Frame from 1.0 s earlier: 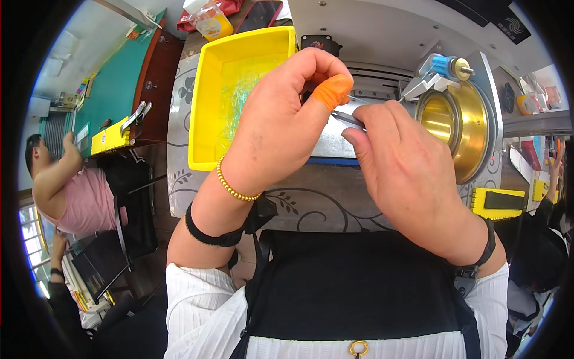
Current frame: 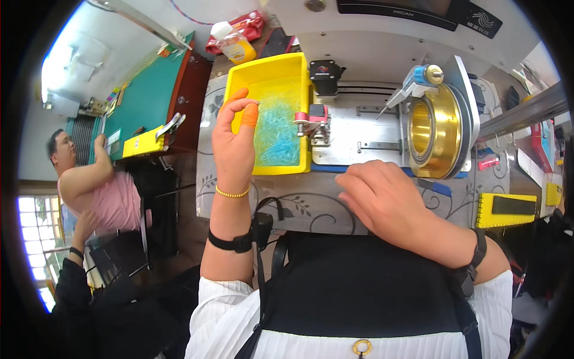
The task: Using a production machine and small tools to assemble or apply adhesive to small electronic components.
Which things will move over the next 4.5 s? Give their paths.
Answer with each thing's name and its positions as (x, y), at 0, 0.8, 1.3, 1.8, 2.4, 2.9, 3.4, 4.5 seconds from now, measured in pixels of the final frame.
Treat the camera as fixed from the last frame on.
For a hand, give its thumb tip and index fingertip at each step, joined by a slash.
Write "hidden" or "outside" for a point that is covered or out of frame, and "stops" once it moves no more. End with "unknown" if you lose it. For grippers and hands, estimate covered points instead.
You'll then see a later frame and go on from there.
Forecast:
left hand: (250, 105)/(255, 100) (301, 143)/(293, 105) (327, 148)/(308, 103) (326, 134)/(313, 95) (435, 187)/(459, 153) (475, 191)/(490, 147) (472, 176)/(476, 127) (481, 158)/(476, 159)
right hand: (353, 194)/(354, 180) (351, 123)/(351, 113) (363, 118)/(361, 118) (381, 139)/(376, 130) (500, 139)/(502, 128) (506, 166)/(502, 171) (503, 154)/(500, 144) (524, 130)/(520, 119)

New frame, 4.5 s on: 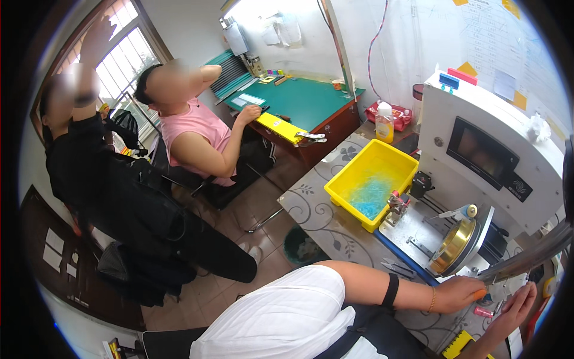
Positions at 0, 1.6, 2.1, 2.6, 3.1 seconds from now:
left hand: (480, 294)/(476, 295) (437, 335)/(462, 324) (433, 351)/(460, 343) stops

